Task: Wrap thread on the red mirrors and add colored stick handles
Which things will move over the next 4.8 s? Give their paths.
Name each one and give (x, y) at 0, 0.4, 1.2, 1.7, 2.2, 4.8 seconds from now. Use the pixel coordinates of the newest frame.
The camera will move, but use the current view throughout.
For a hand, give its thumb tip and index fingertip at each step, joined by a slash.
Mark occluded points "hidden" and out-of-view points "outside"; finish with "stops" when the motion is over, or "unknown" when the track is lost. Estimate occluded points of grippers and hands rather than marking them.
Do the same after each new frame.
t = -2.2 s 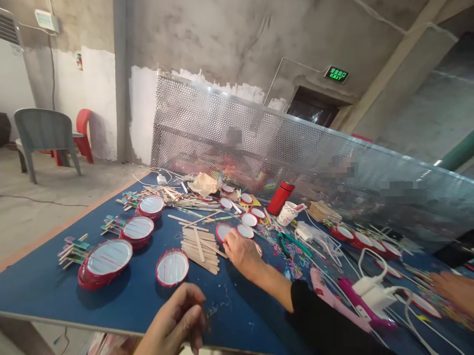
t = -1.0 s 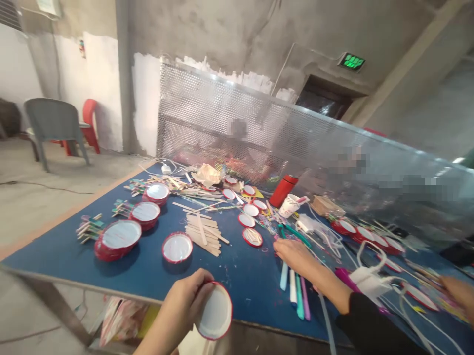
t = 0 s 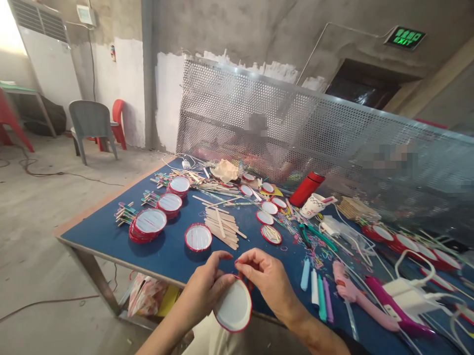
red-rimmed round mirror: (233, 304) (230, 305) (235, 293) (231, 299) (233, 308) (227, 326)
red elastic thread: (236, 263) (238, 268) (244, 278) (243, 274) (244, 278) hidden
left hand: (235, 274)/(234, 264) (232, 275)/(226, 282) (234, 266)/(227, 277) (229, 274)/(224, 278) (228, 287)/(224, 287) (235, 303)/(233, 298)
right hand: (233, 261)/(238, 265) (227, 275)/(230, 278) (251, 279)/(252, 295) (256, 275)/(259, 292) (256, 270)/(257, 286) (243, 286)/(234, 303)

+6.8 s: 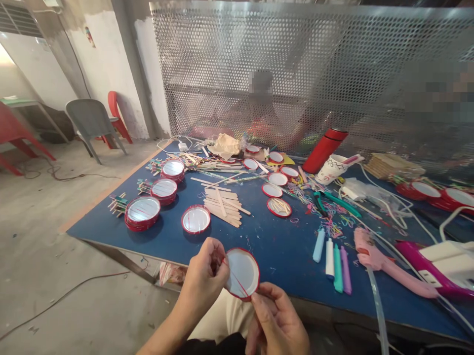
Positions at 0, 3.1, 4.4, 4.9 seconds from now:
red elastic thread: (238, 283) (228, 273) stops
left hand: (227, 260)/(223, 260) (239, 250)/(237, 264) stops
right hand: (253, 290)/(251, 290) (409, 327)/(396, 314) (304, 208)/(305, 199) (299, 208)/(303, 201)

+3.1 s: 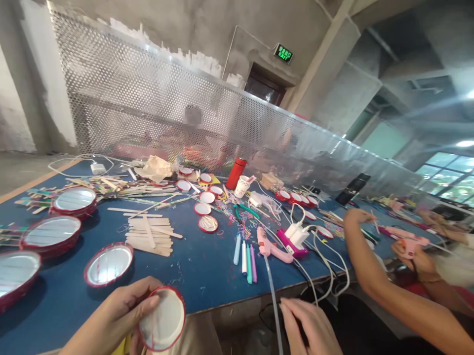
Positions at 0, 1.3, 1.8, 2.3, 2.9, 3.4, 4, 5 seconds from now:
red-rimmed round mirror: (161, 319) (164, 319) (165, 321) (161, 336) (159, 341) (162, 337) (162, 338) outside
red elastic thread: (153, 327) (154, 328) (155, 329) (147, 348) (146, 351) (149, 343) (150, 345) outside
purple elastic loop: hidden hidden hidden (201, 270) (204, 266) (207, 263) (206, 276) (201, 282)
left hand: (166, 290)/(167, 309) (169, 292)/(166, 305) (165, 295)/(167, 306) (165, 304)/(161, 317) (163, 307)/(161, 320) (163, 304)/(162, 317) (164, 306)/(162, 321) (159, 319)/(160, 313)
right hand: (284, 298)/(279, 292) (229, 225)/(229, 217) (226, 226)/(228, 219) (200, 269)/(206, 274) (210, 261)/(209, 264) (214, 259)/(206, 260) (219, 261)/(211, 271) (161, 315)/(158, 341)

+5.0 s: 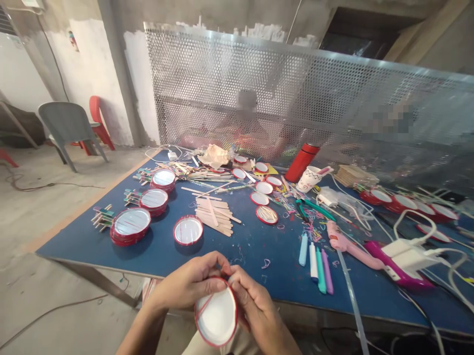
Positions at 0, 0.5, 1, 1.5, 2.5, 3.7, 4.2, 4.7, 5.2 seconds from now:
red-rimmed round mirror: (217, 313) (216, 320) (215, 321) (221, 310) (227, 296) (225, 268) (227, 273) (230, 284) (234, 281)
red elastic thread: (205, 305) (203, 311) (203, 314) (208, 307) (215, 300) (218, 275) (219, 279) (223, 288) (228, 283)
left hand: (232, 281)/(228, 276) (230, 292)/(220, 292) (231, 294)/(220, 293) (232, 285)/(230, 278) (226, 269)/(226, 273) (216, 249)/(217, 251) (218, 253)/(221, 253) (220, 271)/(226, 256) (224, 265)/(225, 265)
right hand: (232, 278)/(228, 298) (232, 277)/(230, 291) (239, 273)/(237, 296) (239, 276)/(233, 290) (250, 287)/(240, 297) unknown

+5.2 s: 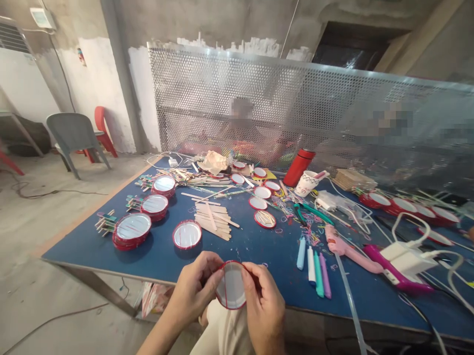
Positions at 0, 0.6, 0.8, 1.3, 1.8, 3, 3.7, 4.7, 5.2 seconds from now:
red-rimmed round mirror: (232, 285) (233, 286) (232, 287) (225, 290) (223, 293) (221, 298) (221, 281) stops
red elastic thread: (225, 287) (226, 290) (225, 290) (218, 296) (213, 301) (209, 302) (213, 288) hidden hidden
left hand: (222, 268)/(223, 269) (222, 273)/(222, 272) (222, 274)/(221, 272) (222, 268)/(225, 272) (221, 269)/(224, 275) (222, 271)/(223, 277) (216, 257)/(218, 261) (220, 260)/(219, 258) (221, 259)/(220, 268)
right hand: (245, 270)/(238, 268) (246, 271)/(239, 268) (245, 273)/(239, 269) (245, 273)/(237, 270) (265, 259)/(261, 267) (251, 278)/(244, 294) (234, 299)/(228, 311) (230, 272)/(222, 267) (266, 222)/(264, 232)

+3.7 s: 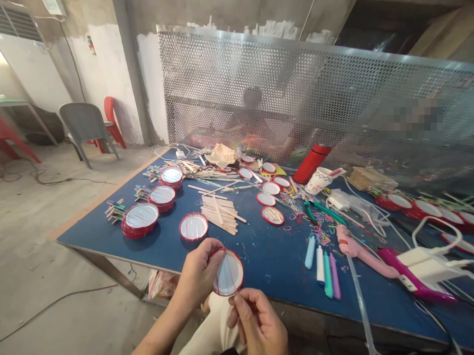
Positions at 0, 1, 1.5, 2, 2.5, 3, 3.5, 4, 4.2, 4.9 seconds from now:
red-rimmed round mirror: (227, 273) (225, 274) (225, 272) (225, 276) (225, 279) (217, 292) (220, 287) (221, 289) (221, 291) (223, 275)
left hand: (222, 249)/(224, 254) (227, 252)/(226, 251) (228, 251)/(226, 260) (225, 254)/(225, 264) (227, 257)/(228, 266) (231, 265)/(229, 260) (232, 260)/(224, 264) (230, 264)/(225, 268) (232, 267)/(225, 270) (224, 251)/(220, 256)
right hand: (239, 291)/(233, 302) (236, 265)/(228, 259) (276, 217)/(273, 227) (285, 209)/(290, 203) (262, 209)/(264, 219) (229, 260)/(233, 269) (237, 249)/(232, 256) (236, 251)/(234, 260) (234, 252)/(236, 262) (242, 280)/(234, 289)

